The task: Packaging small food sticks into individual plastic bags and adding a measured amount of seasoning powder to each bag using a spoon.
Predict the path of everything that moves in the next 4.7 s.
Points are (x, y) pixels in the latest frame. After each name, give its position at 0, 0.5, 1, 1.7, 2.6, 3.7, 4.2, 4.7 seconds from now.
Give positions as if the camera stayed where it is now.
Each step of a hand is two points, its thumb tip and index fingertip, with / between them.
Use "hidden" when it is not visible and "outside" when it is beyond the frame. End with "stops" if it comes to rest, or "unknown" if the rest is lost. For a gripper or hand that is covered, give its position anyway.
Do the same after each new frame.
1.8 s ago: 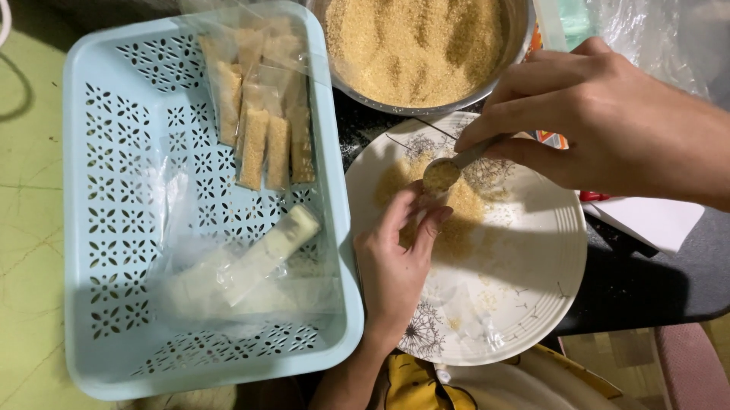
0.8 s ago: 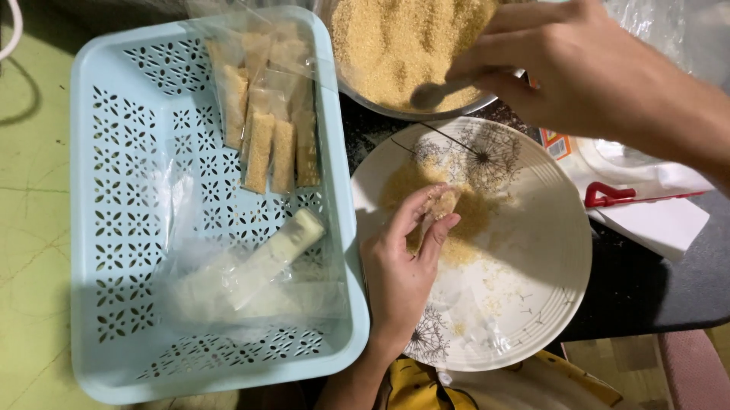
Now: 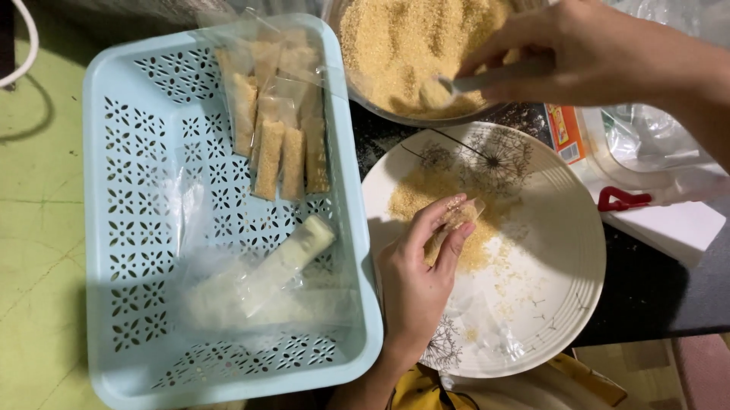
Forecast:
gray measuring spoon: (473, 83) (530, 163) (539, 157) (566, 145) (573, 154) (541, 175) (527, 173) (527, 168)
narrow clear plastic bag: (459, 219) (452, 213) (474, 219) (511, 199) (481, 209) (472, 210) (474, 205) (472, 205)
left hand: (468, 229)/(455, 199) (442, 234)/(435, 199) (449, 229)/(441, 196) (482, 221)/(494, 194) (473, 220)/(465, 218) (473, 220)/(459, 219) (471, 224)/(463, 209) (471, 219)/(458, 216)
right hand: (487, 95)/(465, 80) (547, 170)/(515, 147) (555, 164)/(525, 141) (586, 151)/(552, 126) (589, 162)/(557, 135) (554, 184)/(528, 156) (545, 155)/(524, 165) (558, 154)/(561, 161)

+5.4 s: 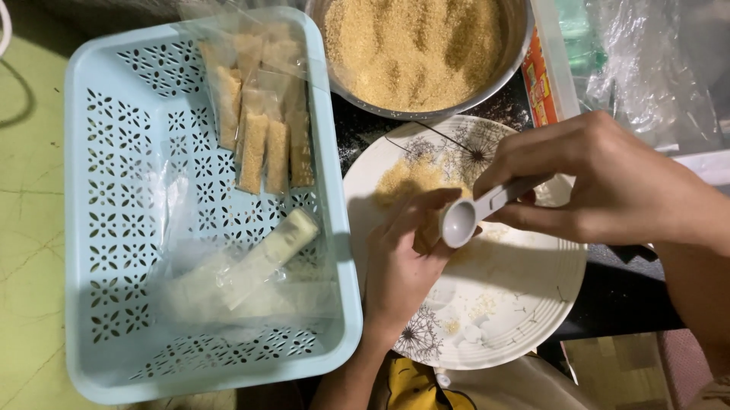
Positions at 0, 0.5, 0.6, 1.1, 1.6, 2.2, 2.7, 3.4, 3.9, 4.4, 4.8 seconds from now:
gray measuring spoon: (493, 200) (470, 198) (468, 186) (506, 97) (431, 46) (464, 87) (517, 151) (498, 164) (485, 126) (442, 66) (431, 89)
narrow clear plastic bag: (433, 225) (428, 236) (430, 232) (461, 226) (445, 195) (454, 220) (451, 212) (457, 205) (452, 210) (439, 211) (449, 206)
left hand: (470, 231)/(451, 197) (442, 224)/(446, 201) (459, 219)/(449, 197) (458, 219)/(467, 217) (442, 207)/(443, 198) (453, 211)/(437, 212) (447, 213)/(447, 208) (455, 212)/(448, 195) (445, 211)/(446, 199) (447, 209)/(440, 190) (447, 208)/(438, 186)
right hand: (498, 216)/(479, 204) (478, 206)/(468, 200) (475, 196)/(466, 182) (528, 98)/(519, 80) (436, 32)/(429, 30) (484, 84)/(464, 79) (528, 153)/(509, 135) (517, 160)/(508, 148) (511, 123)/(495, 110) (473, 57)/(455, 57) (449, 79)/(431, 81)

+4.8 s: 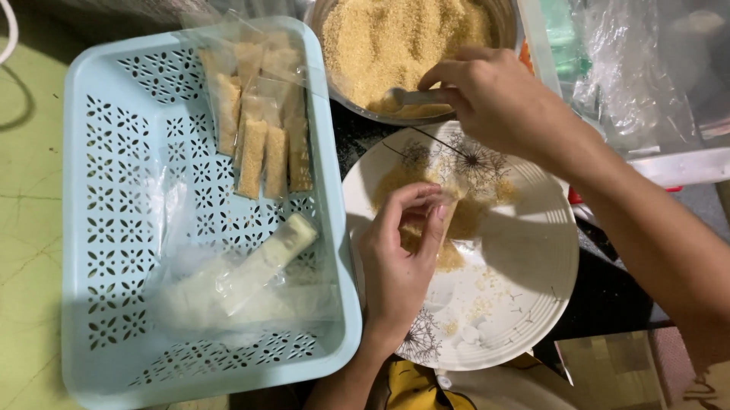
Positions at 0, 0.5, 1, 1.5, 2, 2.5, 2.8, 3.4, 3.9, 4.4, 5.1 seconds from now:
gray measuring spoon: (427, 97) (505, 142) (486, 165) (495, 209) (468, 227) stops
narrow clear plastic bag: (447, 210) (445, 211) (444, 216) (445, 215) (445, 191) (458, 174) (467, 168) (465, 179) (460, 157) (460, 169) (433, 253)
left hand: (445, 211)/(435, 190) (440, 210)/(428, 194) (449, 213)/(436, 195) (434, 210)/(438, 198) (477, 233)/(435, 172) (467, 229)/(433, 170) (445, 219)/(443, 194) (465, 226)/(437, 175) (424, 207)/(410, 165) (456, 220)/(443, 196) (399, 205)/(414, 192)
right hand: (444, 87)/(427, 89) (519, 150)/(505, 121) (514, 143)/(496, 150) (504, 206)/(476, 191) (463, 175)/(476, 174) (463, 155)/(473, 153) (460, 128)/(464, 124) (470, 153)/(469, 164) (449, 192)/(438, 185) (471, 88)/(473, 123) (424, 227)/(426, 239)

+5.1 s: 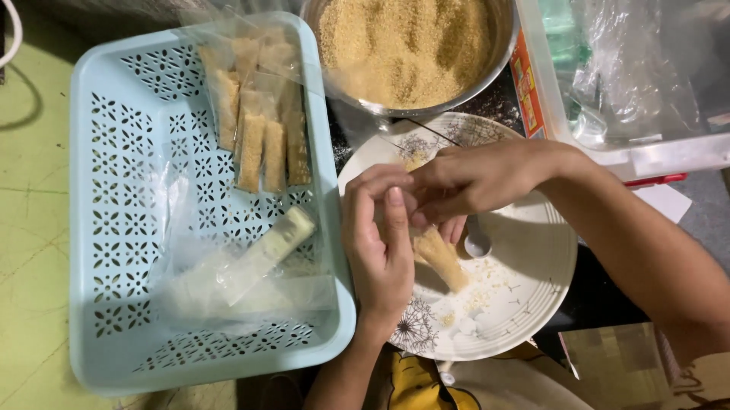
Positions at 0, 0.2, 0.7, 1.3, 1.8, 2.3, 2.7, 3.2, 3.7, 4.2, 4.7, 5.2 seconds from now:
narrow clear plastic bag: (431, 245) (430, 241) (464, 199) (460, 172) (324, 121) (294, 154) (304, 157) stops
narrow clear plastic bag: hidden hidden hidden hidden hidden hidden hidden (331, 239) (460, 195) (443, 168) (435, 188) (444, 224)
left hand: (391, 195)/(408, 182) (398, 196)/(410, 189) (405, 200)/(404, 167) (441, 231)/(437, 211) (307, 274)/(290, 246) (218, 257)/(221, 235) (215, 255)/(216, 221) (331, 259)/(328, 249) (464, 255)/(449, 199) (461, 239)/(436, 187) (442, 205)/(445, 200) (452, 207)/(454, 198)
right hand: (420, 218)/(423, 230) (428, 241)/(434, 232) (476, 186)/(461, 182) (492, 154)/(472, 151) (337, 62)/(328, 61) (281, 90)/(273, 69) (317, 296)/(320, 250) (348, 226)/(345, 219) (479, 173)/(471, 170) (448, 125)/(440, 113) (449, 165)/(423, 140) (462, 170)/(445, 139)

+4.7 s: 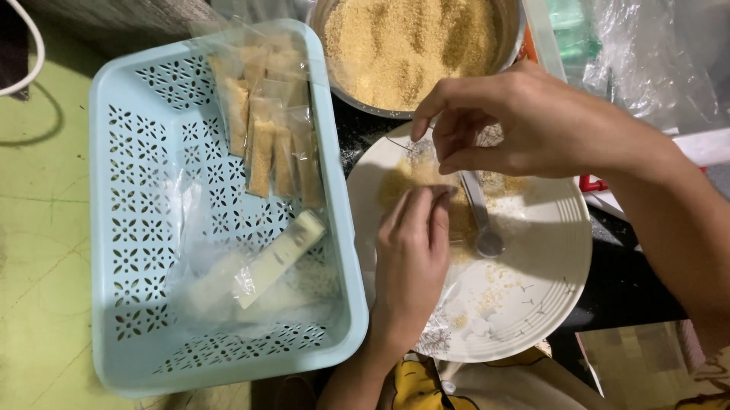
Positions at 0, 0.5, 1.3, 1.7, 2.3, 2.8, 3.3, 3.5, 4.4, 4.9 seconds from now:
gray measuring spoon: (479, 210) (479, 210) (479, 210) (479, 210) (479, 210) (485, 204) (465, 187) (451, 219) (481, 210) (465, 212)
narrow clear plastic bag: (436, 188) (445, 225) (448, 233) (447, 241) (443, 252) (441, 249) (438, 248) (436, 260) (461, 259) (455, 270)
left hand: (443, 205)/(447, 200) (454, 207)/(456, 198) (457, 215)/(453, 209) (456, 219)/(449, 215) (447, 216)/(440, 204) (437, 209)/(437, 197) (416, 205)/(420, 194) (411, 204)/(416, 196) (404, 209)/(401, 192) (415, 238)/(400, 212)
right hand: (449, 165)/(422, 140) (461, 169)/(442, 139) (471, 180)/(459, 181) (465, 219)/(450, 205) (484, 155)/(469, 151) (485, 201)/(464, 196) (485, 170)/(472, 173) (447, 211)/(442, 210) (496, 230)/(505, 214) (521, 202)/(464, 195)

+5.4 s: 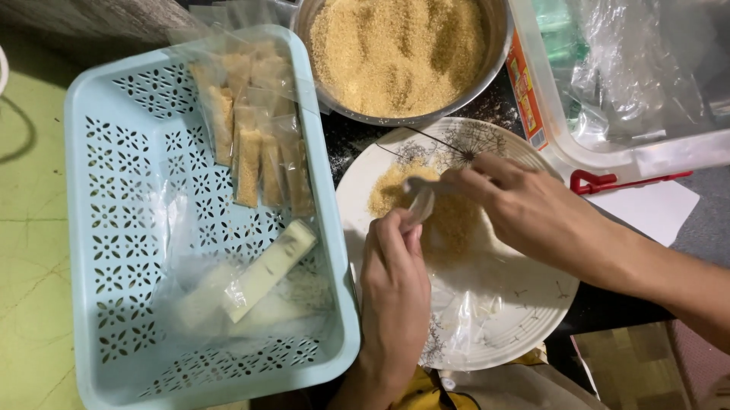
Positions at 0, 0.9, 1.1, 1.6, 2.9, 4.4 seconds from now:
gray measuring spoon: (445, 187) (460, 185) (481, 180) (481, 166) (436, 173) (468, 171)
left hand: (417, 234)/(408, 218) (423, 220)/(419, 207) (422, 218)/(421, 205) (414, 237)/(401, 198) (403, 211)/(397, 196) (415, 212)/(406, 193)
right hand: (499, 187)/(444, 178) (483, 197)/(455, 173) (505, 196)/(471, 164) (510, 161)/(478, 152) (473, 182)/(427, 179) (497, 189)/(464, 158)

